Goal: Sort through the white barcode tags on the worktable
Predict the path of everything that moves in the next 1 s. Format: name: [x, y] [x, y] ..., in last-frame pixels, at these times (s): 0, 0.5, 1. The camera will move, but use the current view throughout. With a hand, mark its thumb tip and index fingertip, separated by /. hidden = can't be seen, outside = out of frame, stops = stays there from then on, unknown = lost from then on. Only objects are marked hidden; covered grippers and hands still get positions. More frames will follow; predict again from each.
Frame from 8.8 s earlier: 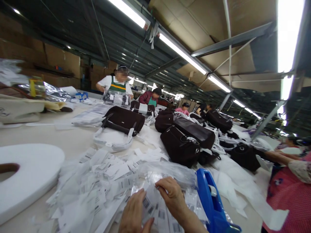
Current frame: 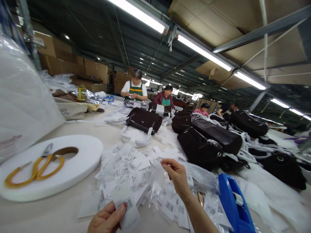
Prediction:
small clear plastic bag: [156, 183] [147, 186] [147, 196]
right hand: [163, 164]/[161, 162] [156, 175]/[154, 172] [142, 223]/[140, 178]

